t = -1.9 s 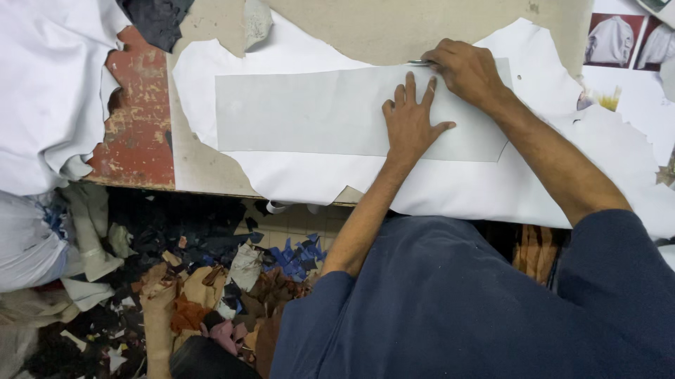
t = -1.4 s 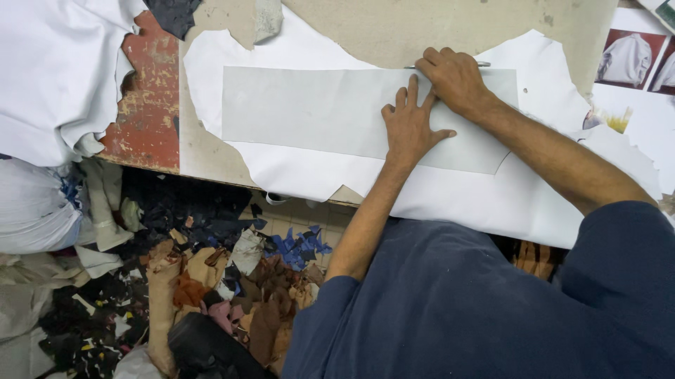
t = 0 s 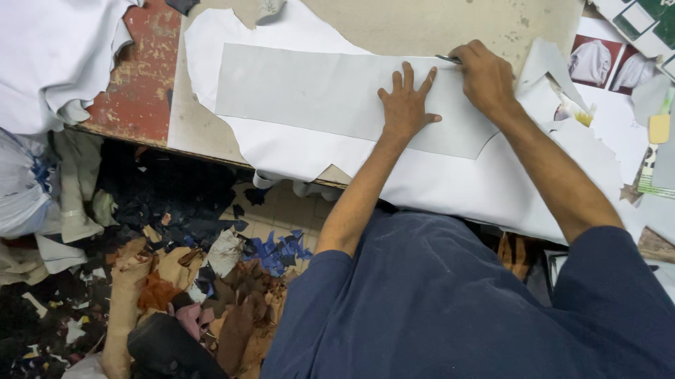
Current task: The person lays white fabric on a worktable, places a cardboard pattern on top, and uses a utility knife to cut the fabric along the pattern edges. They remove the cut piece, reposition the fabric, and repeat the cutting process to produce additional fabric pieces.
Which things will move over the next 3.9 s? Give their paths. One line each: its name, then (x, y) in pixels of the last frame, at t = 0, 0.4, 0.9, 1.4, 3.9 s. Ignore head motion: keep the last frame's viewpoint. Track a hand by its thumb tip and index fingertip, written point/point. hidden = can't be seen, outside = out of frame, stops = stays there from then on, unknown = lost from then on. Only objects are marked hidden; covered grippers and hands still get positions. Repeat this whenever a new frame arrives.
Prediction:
teal utility knife: (451, 59) (442, 60) (524, 68) (480, 57) (422, 30)
white fabric sheet: (496, 189) (496, 189) (529, 184) (508, 181) (508, 181)
left hand: (439, 122)/(434, 68) (441, 126)/(430, 77) (441, 127)/(430, 69) (333, 85)/(293, 61) (307, 68)/(272, 46)
right hand: (460, 65)/(456, 59) (431, 69)/(424, 57) (542, 74)/(535, 69) (487, 67)/(486, 55) (431, 42)/(421, 29)

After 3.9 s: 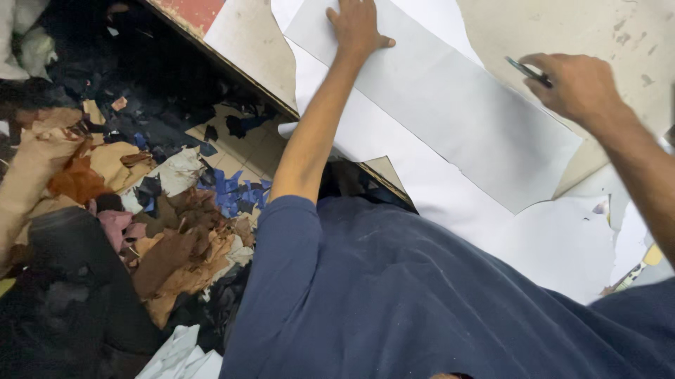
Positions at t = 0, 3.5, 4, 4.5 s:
teal utility knife: (529, 73) (445, 141) (477, 169) (538, 221)
right hand: (531, 88)/(528, 70) (454, 150)/(444, 138) (482, 179)/(477, 168) (548, 227)/(532, 213)

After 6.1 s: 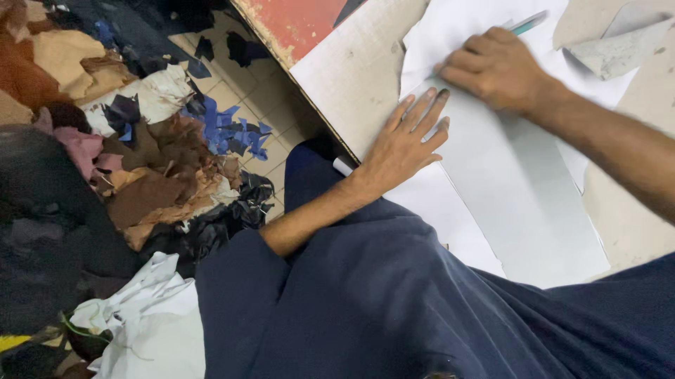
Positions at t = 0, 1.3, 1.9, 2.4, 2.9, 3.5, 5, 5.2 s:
teal utility knife: (512, 32) hidden (475, 309) (477, 344) (466, 343) (403, 357) (551, 376) (551, 376)
long light grey pattern piece: (517, 179) (475, 168) (499, 207) (495, 184) outside outside (448, 338) (448, 338)
white fabric sheet: (448, 216) (448, 216) (448, 216) (448, 216) (448, 216) (448, 216) (469, 254) (473, 270)
left hand: (437, 160)/(444, 122) (438, 81)/(436, 67) (588, 257)/(619, 238) (496, 193)/(497, 168) outside outside (438, 174)/(452, 140) (375, 132)/(363, 96)

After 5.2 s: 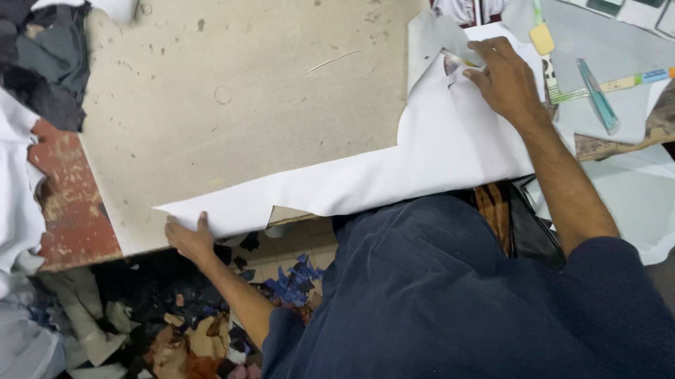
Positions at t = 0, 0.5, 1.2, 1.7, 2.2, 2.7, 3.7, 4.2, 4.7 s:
white fabric sheet: (443, 147) (431, 141) (310, 69) (327, 80) (333, 99) (322, 111) (311, 118) (287, 62) (287, 62)
green printed cardboard pattern: (628, 8) (628, 8) (628, 8) (628, 8) (628, 8) (628, 8) (628, 8) (628, 8) (412, 90)
left hand: (209, 212)/(171, 216) (184, 215)/(181, 215) (94, 192)/(85, 190) (119, 189)/(107, 193) (92, 206)/(88, 209) (126, 166)/(83, 172) (247, 139)/(212, 121) (191, 164)/(159, 156) (198, 167)/(167, 160)
right hand: (467, 76)/(474, 42) (461, 37)/(444, 20) (285, 113)/(290, 72) (441, 126)/(470, 113) (454, 143)/(467, 139) (438, 162)/(455, 155) (447, 186)/(453, 175) outside unknown

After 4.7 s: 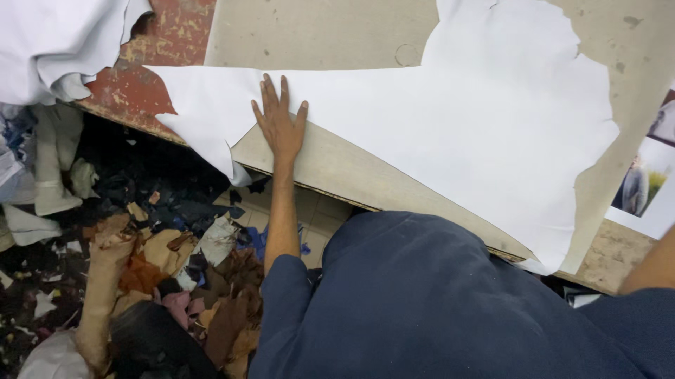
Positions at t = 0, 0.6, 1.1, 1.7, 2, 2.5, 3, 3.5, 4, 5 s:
green printed cardboard pattern: (568, 117) (453, 145) (395, 146) (425, 150) (431, 162) (454, 158) (453, 155) (439, 148) (408, 145) (411, 143)
left hand: (306, 104)/(280, 78) (280, 128)/(288, 111) (254, 131)/(256, 119) (274, 132)/(267, 118) (278, 130)/(264, 114) (393, 183)/(395, 171) (362, 164)/(363, 151) (293, 133)/(296, 125) (284, 106)/(258, 92) (277, 111)/(247, 100)

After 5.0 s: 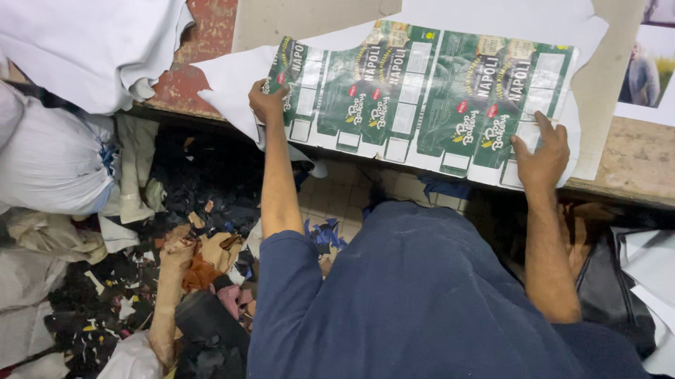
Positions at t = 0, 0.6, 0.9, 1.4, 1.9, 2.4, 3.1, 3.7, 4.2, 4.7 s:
green printed cardboard pattern: (417, 100) (422, 102) (423, 100) (424, 99) (429, 89) (427, 95) (417, 95) (415, 93) (408, 98) (406, 99)
left hand: (291, 83)/(267, 77) (287, 88)/(272, 81) (288, 91)/(276, 87) (293, 93)/(289, 90) (317, 101)/(315, 96) (312, 104)/(310, 101) (300, 93)/(293, 81) (293, 87)/(289, 76) (289, 83)/(288, 77) (290, 82)/(285, 75)
right hand: (512, 142)/(537, 116) (521, 148)/(541, 120) (522, 148)/(541, 124) (489, 136)/(498, 107) (505, 142)/(519, 87) (517, 150)/(532, 93) (512, 153)/(529, 96) (504, 150)/(521, 93) (480, 135)/(496, 82) (501, 162)/(541, 148)

